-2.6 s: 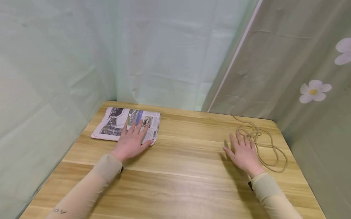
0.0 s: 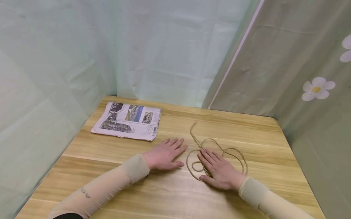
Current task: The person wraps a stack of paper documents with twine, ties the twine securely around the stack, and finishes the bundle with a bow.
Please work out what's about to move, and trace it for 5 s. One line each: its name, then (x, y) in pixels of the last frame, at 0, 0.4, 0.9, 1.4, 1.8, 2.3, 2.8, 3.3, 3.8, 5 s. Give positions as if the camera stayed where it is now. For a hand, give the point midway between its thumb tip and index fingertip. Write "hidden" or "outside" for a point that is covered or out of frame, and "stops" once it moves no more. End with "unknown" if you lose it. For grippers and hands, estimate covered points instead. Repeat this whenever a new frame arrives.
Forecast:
brown twine: (214, 156) (209, 160) (205, 167) (201, 173) (201, 174) (194, 171) (195, 171) (191, 167) (192, 152) (192, 154)
left hand: (179, 155) (179, 155) (187, 153) (168, 159) (139, 155) (111, 148) (137, 159) (140, 164) (120, 152) (115, 152)
right hand: (194, 166) (189, 171) (206, 146) (214, 146) (228, 141) (246, 143) (236, 148) (233, 153) (255, 149) (255, 148)

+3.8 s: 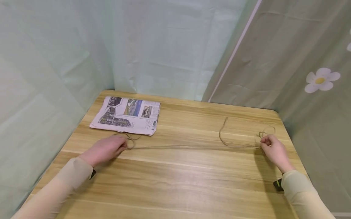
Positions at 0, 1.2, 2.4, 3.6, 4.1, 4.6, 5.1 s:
left hand: (119, 148) (114, 148) (105, 144) (102, 137) (99, 138) (100, 123) (109, 117)
right hand: (256, 143) (256, 142) (251, 157) (261, 149) (260, 149) (250, 137) (201, 135)

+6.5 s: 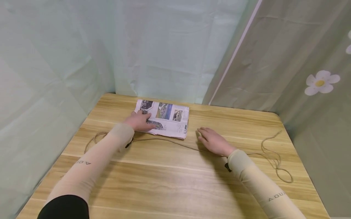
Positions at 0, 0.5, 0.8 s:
stack of folded newspapers: (160, 119) (179, 122) (178, 122)
left hand: (147, 120) (157, 118) (150, 117)
right hand: (192, 133) (205, 128) (206, 127)

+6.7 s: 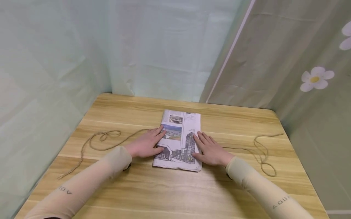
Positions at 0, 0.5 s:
left hand: (159, 140) (146, 132)

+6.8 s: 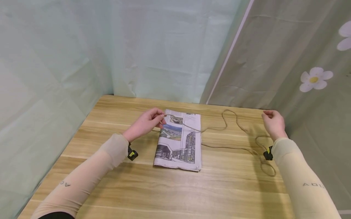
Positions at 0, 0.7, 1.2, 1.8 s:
left hand: (158, 117) (160, 116) (161, 116) (165, 116)
right hand: (259, 112) (245, 153) (243, 145) (224, 126)

